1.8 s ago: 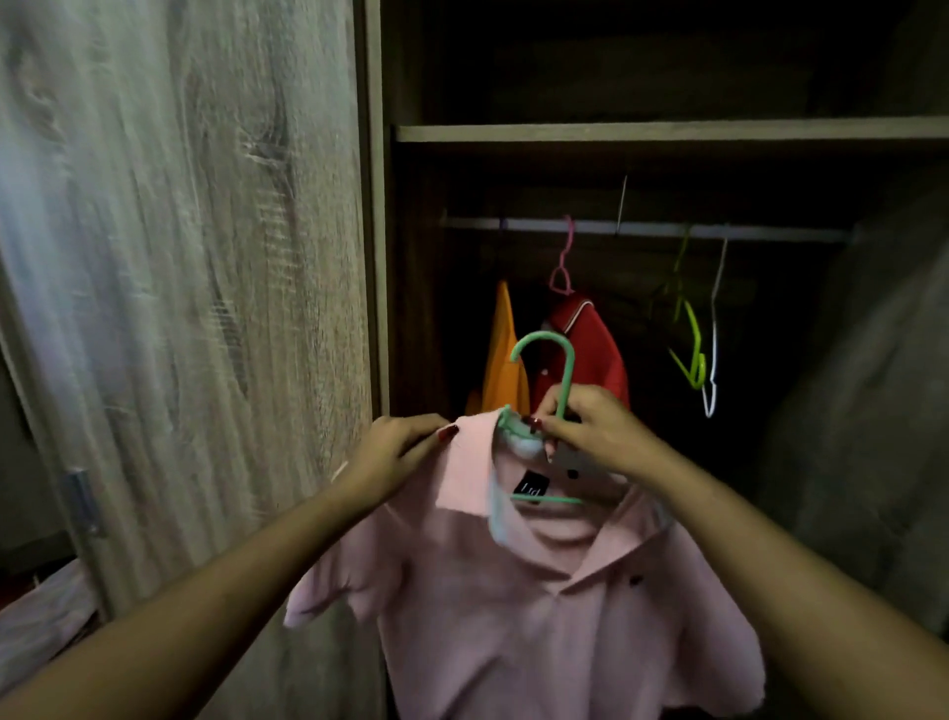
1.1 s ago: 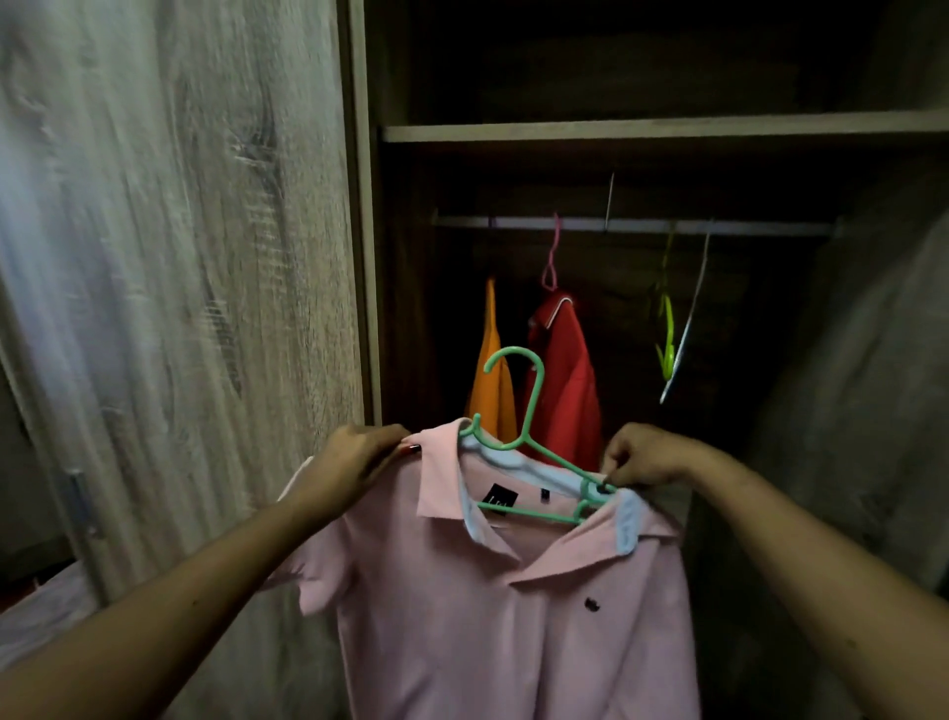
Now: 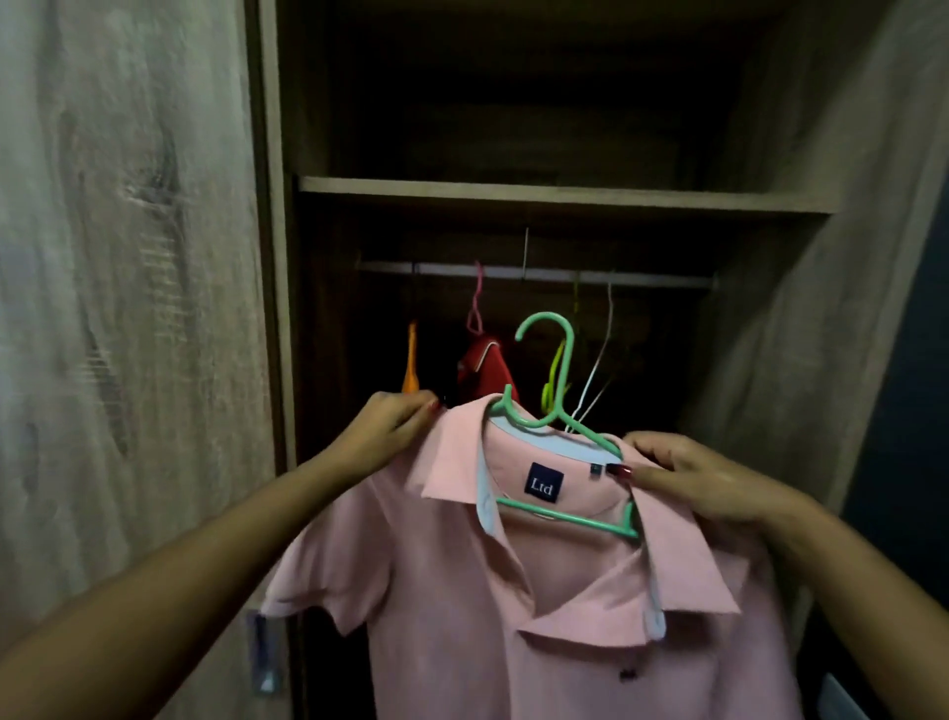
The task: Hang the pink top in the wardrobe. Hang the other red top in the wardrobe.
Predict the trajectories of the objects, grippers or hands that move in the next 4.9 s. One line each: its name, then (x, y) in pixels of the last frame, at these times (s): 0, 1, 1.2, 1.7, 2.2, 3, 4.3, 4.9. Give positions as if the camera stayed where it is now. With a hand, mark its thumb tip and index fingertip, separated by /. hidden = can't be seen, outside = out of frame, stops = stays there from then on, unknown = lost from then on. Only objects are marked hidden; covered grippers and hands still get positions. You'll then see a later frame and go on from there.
pink polo shirt: (541, 609) (538, 521) (573, 494) (462, 471) (454, 489) hidden hidden (490, 458)
mint green hanger: (559, 419) (535, 343) (561, 323) (466, 290) (460, 309) hidden hidden (475, 312)
red top with white trim: (486, 371) (376, 360) (377, 373) (363, 480) (385, 468) hidden hidden (449, 388)
pink hanger: (474, 315) (411, 309) (404, 308) (408, 309) (409, 305) hidden hidden (418, 310)
orange top: (411, 368) (355, 332) (350, 331) (353, 378) (343, 393) hidden hidden (386, 369)
red polo with yellow trim: hidden hidden hidden hidden hidden outside outside (323, 704)
left hand: (446, 389)/(453, 406) (346, 367)/(348, 363) (344, 367)/(349, 367) (382, 429)/(404, 383) (380, 443)/(405, 386) outside outside outside
right hand: (615, 471)/(621, 480) (583, 385)/(569, 405) (590, 353)/(586, 375) (461, 318)/(467, 325) (462, 386)/(470, 356) outside outside (363, 485)/(342, 484)

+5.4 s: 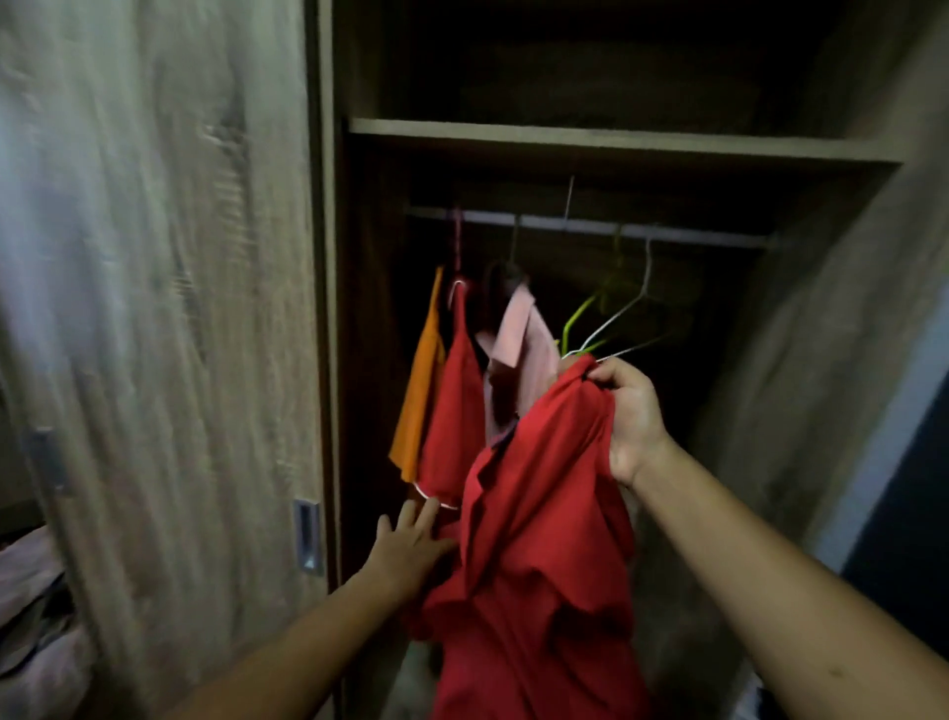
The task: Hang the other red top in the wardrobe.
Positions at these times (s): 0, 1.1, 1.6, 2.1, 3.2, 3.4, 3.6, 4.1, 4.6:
pink polo shirt: (519, 356) (519, 356) (519, 356) (519, 356) (519, 356) (519, 356) (519, 356) (519, 356) (484, 326)
red polo with yellow trim: (546, 557) (470, 511) (401, 468) (420, 472) (425, 537) (428, 530) (446, 540) (505, 550) (640, 570)
lime green hanger: (581, 319) (581, 319) (574, 304) (558, 315) (472, 383) (467, 433) (479, 462) (523, 420) (631, 418)
left hand: (444, 568)/(459, 550) (437, 374)/(480, 378) (410, 354)/(421, 356) (392, 349)/(413, 353) (388, 344)/(421, 342) (355, 342)/(385, 339) (360, 374)/(395, 371) (435, 386)/(449, 383) (500, 364)/(489, 361)
right hand: (591, 375)/(573, 371) (589, 344)/(580, 345) (545, 312)/(550, 305) (534, 377)/(558, 350) (497, 444)/(488, 453) (514, 491)/(502, 495) (512, 472)/(505, 474) (555, 409)/(555, 424) (653, 401)/(652, 419)

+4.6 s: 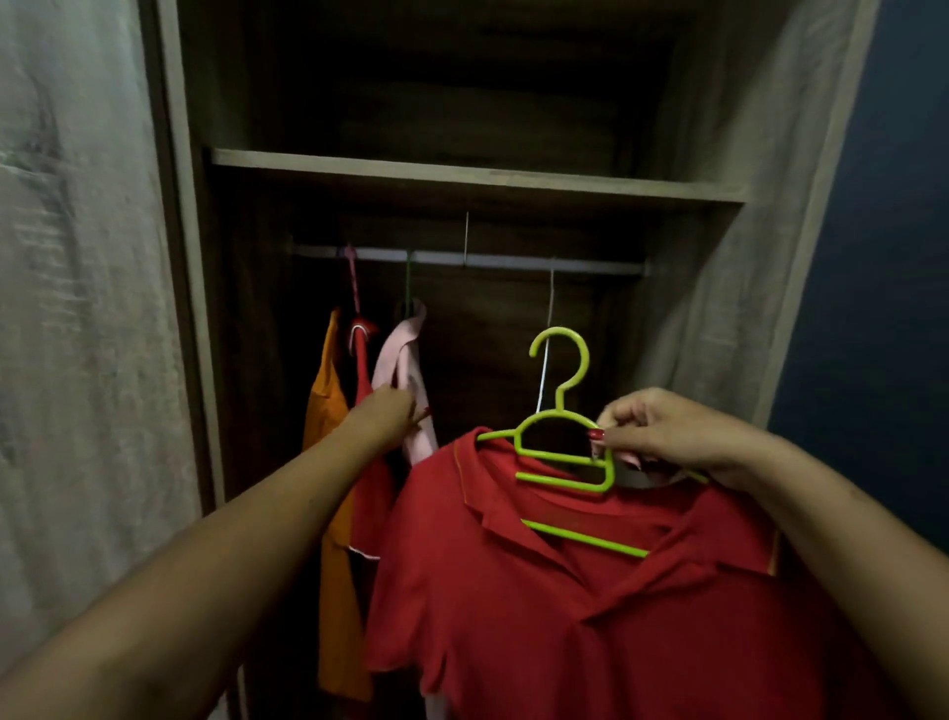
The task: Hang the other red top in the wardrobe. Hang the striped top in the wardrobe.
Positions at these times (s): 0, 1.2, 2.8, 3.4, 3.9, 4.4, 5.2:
pink polo shirt: (406, 379) (422, 450) hidden hidden (458, 434) stops
red polo with yellow trim: (593, 609) (509, 492) hidden hidden (570, 431) stops
lime green hanger: (564, 453) (498, 307) hidden hidden (497, 317) stops
striped polo shirt: hidden hidden outside outside (324, 652) (466, 587) (426, 632)
left hand: (418, 410)/(404, 407) (350, 461)/(375, 422) unknown
right hand: (587, 435)/(589, 454) (492, 339)/(491, 337) outside outside (337, 486)/(334, 477) (514, 428)/(516, 424) (462, 475)/(457, 494)

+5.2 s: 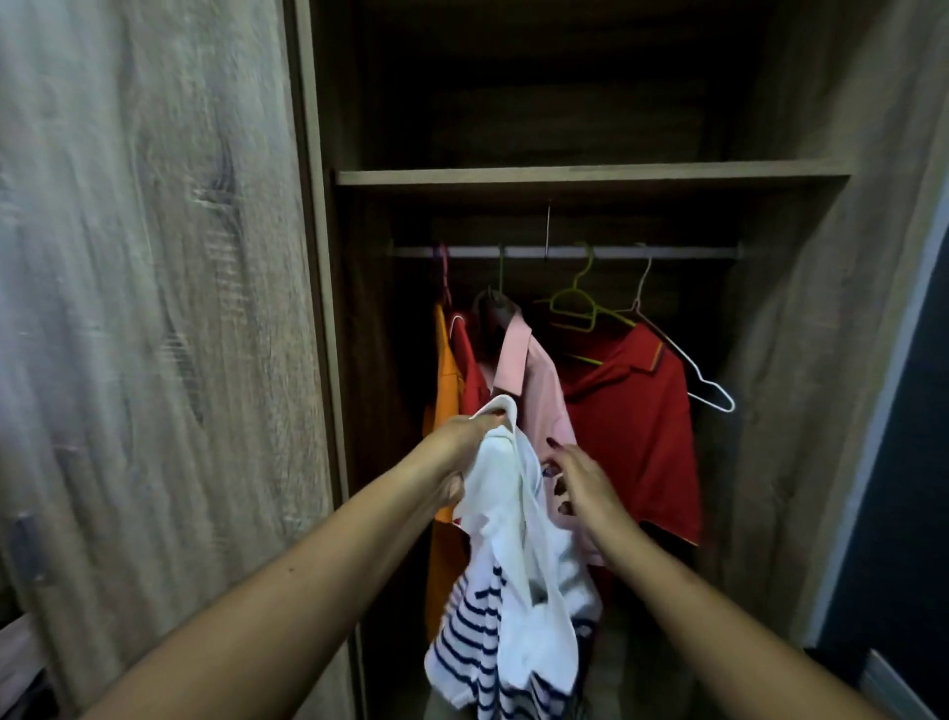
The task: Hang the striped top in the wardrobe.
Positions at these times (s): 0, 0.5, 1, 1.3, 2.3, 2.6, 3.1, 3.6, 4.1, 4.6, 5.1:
striped polo shirt: (512, 579) (509, 592) (520, 595) (528, 581) (515, 530) (490, 524) (510, 532) (541, 566) (535, 564) (576, 616) (655, 640)
white wire hanger: (670, 346) (670, 346) (670, 346) (670, 346) (652, 325) (646, 329) (640, 356) (642, 368) (560, 454) (583, 444) (674, 447)
left hand: (505, 425)/(512, 438) (482, 491)/(481, 474) (399, 460)/(419, 460) (433, 449)/(444, 425) (493, 413)/(516, 424) (473, 397)/(502, 404) (473, 383)/(492, 382) (504, 423)/(530, 388) (424, 416)/(475, 382) (490, 447)/(507, 409) (555, 422)/(561, 424)
right hand: (543, 447)/(539, 464) (583, 485)/(567, 477) (609, 455)/(590, 465) (632, 423)/(622, 404) (679, 355)/(669, 349) (678, 364)/(660, 355) (658, 407)/(673, 388) (680, 342)/(658, 356) (582, 451)/(588, 486) (566, 408)/(570, 413) (660, 401)/(660, 417)

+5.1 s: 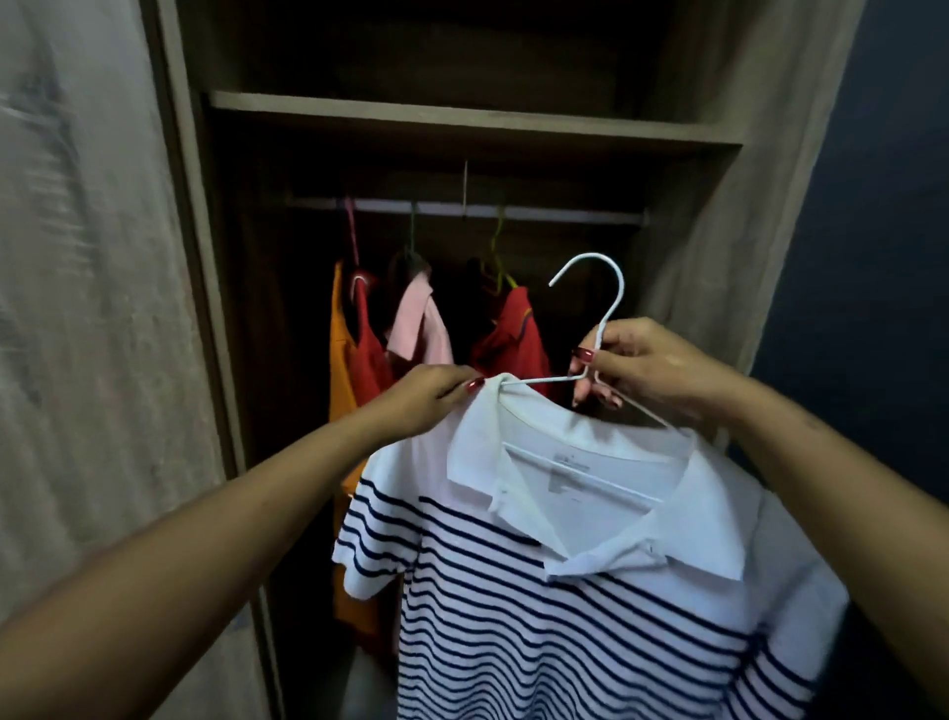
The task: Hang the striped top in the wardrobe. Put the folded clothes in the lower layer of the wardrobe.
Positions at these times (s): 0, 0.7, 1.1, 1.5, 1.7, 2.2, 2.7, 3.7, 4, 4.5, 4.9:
red polo with yellow trim: (512, 341) (496, 352) (491, 351) (526, 383) (534, 380) (524, 392) (486, 420) hidden hidden hidden hidden
striped polo shirt: (571, 586) (674, 538) (577, 450) (574, 397) (572, 388) (564, 405) hidden hidden hidden hidden hidden
white wire hanger: (589, 404) (642, 359) (594, 285) (565, 260) (560, 251) (551, 267) hidden hidden hidden hidden hidden
left hand: (474, 386)/(481, 388) (487, 369)/(491, 358) (490, 374)/(492, 372) (517, 310)/(521, 297) (521, 312)/(526, 292) (506, 327)/(516, 298) (283, 411)/(285, 375) outside outside outside outside
right hand: (577, 359)/(577, 375) (637, 333)/(625, 329) (593, 294)/(583, 277) (559, 272)/(558, 270) (551, 265)/(547, 264) (552, 310)/(549, 306) (352, 355)/(325, 331) outside outside outside outside

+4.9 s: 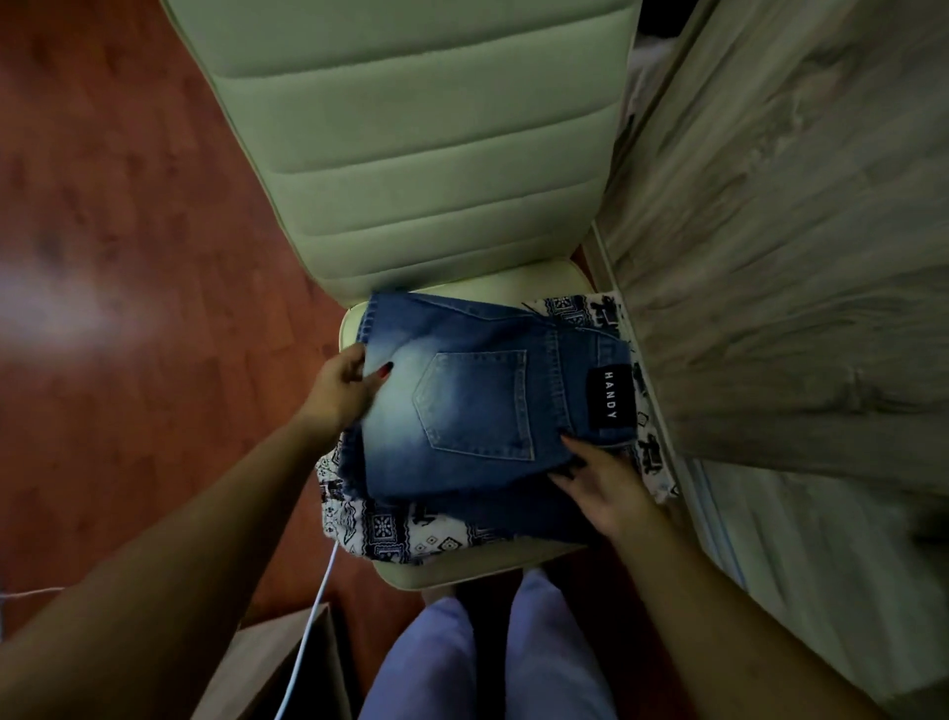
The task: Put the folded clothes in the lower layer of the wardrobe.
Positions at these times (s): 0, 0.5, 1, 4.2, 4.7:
folded dark blue denim shorts: (526, 512) (533, 505) (535, 504) (472, 558) (472, 558)
black and white patterned pants: (408, 530) (408, 530) (408, 530) (415, 439) (479, 439)
left hand: (388, 362)/(387, 366) (395, 368)/(374, 369) (374, 356)/(369, 367) (225, 470)/(214, 465) (426, 371)/(402, 352)
right hand: (553, 434)/(557, 416) (571, 429)/(613, 430) (575, 413)/(576, 407) (585, 476)/(623, 467) (591, 437)/(602, 406)

